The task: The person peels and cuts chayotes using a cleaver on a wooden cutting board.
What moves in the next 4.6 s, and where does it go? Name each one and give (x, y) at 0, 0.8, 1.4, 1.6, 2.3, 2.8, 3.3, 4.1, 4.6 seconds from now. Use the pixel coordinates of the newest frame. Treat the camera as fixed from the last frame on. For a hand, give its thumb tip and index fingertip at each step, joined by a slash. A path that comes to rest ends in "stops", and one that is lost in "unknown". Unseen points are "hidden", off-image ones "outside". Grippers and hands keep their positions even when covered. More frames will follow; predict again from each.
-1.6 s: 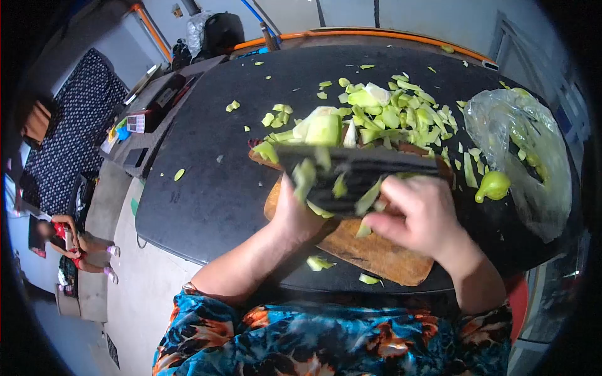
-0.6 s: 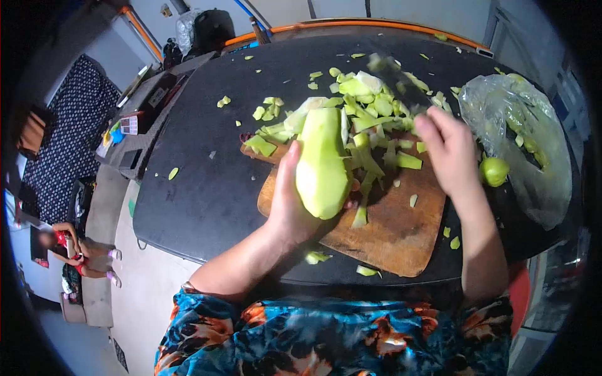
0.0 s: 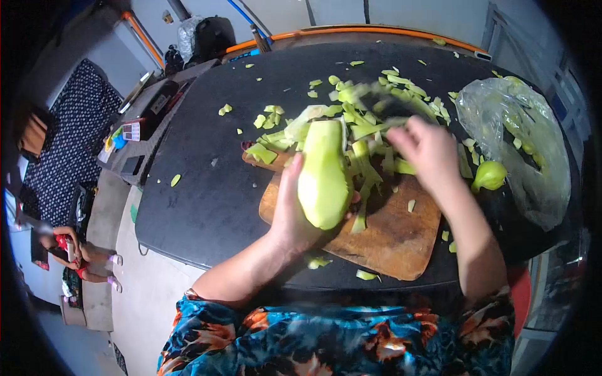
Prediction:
black striped cleaver: (388, 105) (373, 120) (327, 187) (315, 223) (328, 189) (315, 225) (336, 175) (347, 142) (457, 84)
large peeled chayote: (325, 173) (320, 173) (297, 135) (302, 155) (301, 135) (305, 153) (301, 135) (378, 97) (378, 97)
left hand: (290, 153)/(337, 158) (289, 150)/(336, 156) (264, 145)/(312, 142) (271, 141)/(316, 148) (268, 143)/(315, 144) (271, 143)/(315, 149) (267, 142)/(306, 138) (260, 134)/(273, 132) (364, 81)/(352, 88)
right hand: (386, 139)/(409, 148) (379, 149)/(401, 151) (347, 226)/(370, 204) (328, 266)/(349, 240) (343, 229)/(373, 209) (323, 266)/(350, 241) (339, 215)/(368, 196) (367, 176)/(388, 175) (461, 116)/(459, 129)

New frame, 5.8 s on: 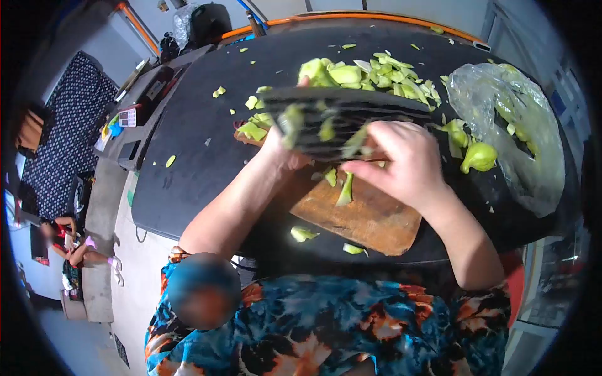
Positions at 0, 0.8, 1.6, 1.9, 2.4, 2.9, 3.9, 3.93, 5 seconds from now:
black striped cleaver: (340, 122) (339, 147) (335, 164) (374, 113) (336, 164) (400, 76) (358, 130) (357, 131) (434, 65)
large peeled chayote: (317, 77) (310, 107) (320, 115) (327, 136) (321, 116) (329, 135) (325, 127) (325, 128) (354, 150)
left hand: (299, 76)/(341, 90) (287, 101)/(331, 106) (294, 104)/(338, 108) (301, 111)/(334, 114) (296, 103)/(341, 110) (302, 108)/(339, 114) (296, 115)/(333, 114) (293, 116)/(332, 114) (324, 131)/(354, 134)
right hand: (346, 169)/(376, 147) (336, 190)/(368, 172) (333, 205)/(368, 185) (369, 140)/(397, 143) (335, 203)/(375, 184) (405, 105)/(423, 121) (352, 162)/(388, 156) (352, 162)/(388, 155) (436, 84)/(448, 106)

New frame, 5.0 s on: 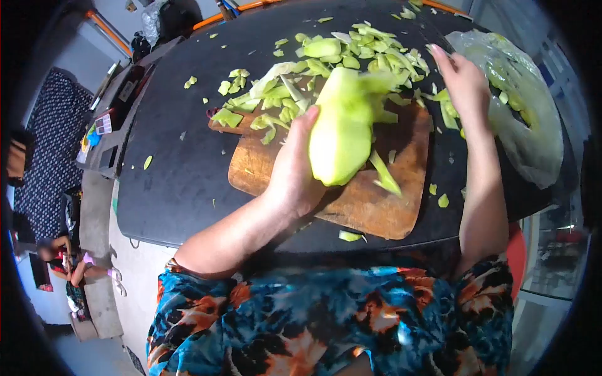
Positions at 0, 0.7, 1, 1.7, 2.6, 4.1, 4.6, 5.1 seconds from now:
black striped cleaver: (423, 30) (323, 121) (324, 122) (356, 53) (359, 58) (315, 120) (370, 47) (320, 125)
large peeled chayote: (340, 127) (309, 74) (311, 75) (295, 95) (305, 104) (279, 74) (302, 104) (287, 76)
left hand: (304, 107)/(339, 109) (314, 115)/(320, 98) (320, 114)/(326, 100) (269, 89)/(305, 84) (274, 92)/(317, 93) (254, 90)/(295, 84) (272, 89)/(317, 92) (262, 86)/(302, 84)
right hand: (427, 49)/(440, 73) (338, 165)/(378, 142) (337, 165)/(377, 144) (380, 87)/(391, 99) (369, 91)/(398, 101) (337, 157)/(367, 138) (380, 80)/(405, 94) (332, 164)/(370, 142)

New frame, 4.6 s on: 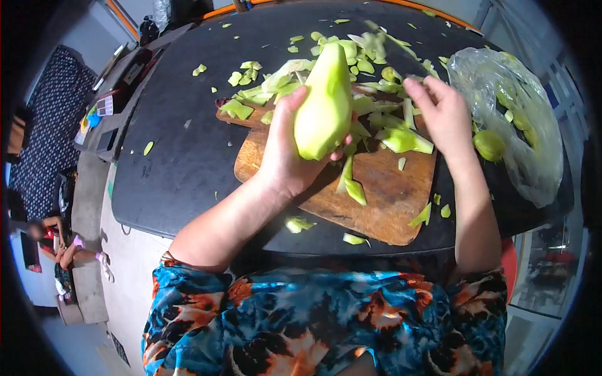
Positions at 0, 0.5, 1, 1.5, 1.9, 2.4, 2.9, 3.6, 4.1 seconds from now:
black striped cleaver: (393, 55) (340, 126) (404, 47) (340, 116) (394, 51) (356, 92) (330, 131) (408, 31) (408, 73)
large peeled chayote: (324, 103) (310, 73) (326, 99) (318, 65) (319, 101) (298, 96) (311, 78) (336, 114) (325, 135)
left hand: (295, 84)/(338, 93) (285, 80)/(323, 84) (304, 88)/(335, 92) (282, 90)/(322, 88) (290, 85)/(332, 91) (265, 78)/(315, 79) (274, 74)/(338, 77) (352, 143)/(331, 84) (301, 110)/(308, 81)
right hand: (400, 88)/(421, 105) (349, 166)/(387, 149) (419, 76)/(426, 98) (355, 162)/(386, 144) (400, 83)/(418, 99) (364, 140)/(391, 132) (343, 179)/(381, 151) (429, 72)/(428, 95) (427, 108)/(449, 118)

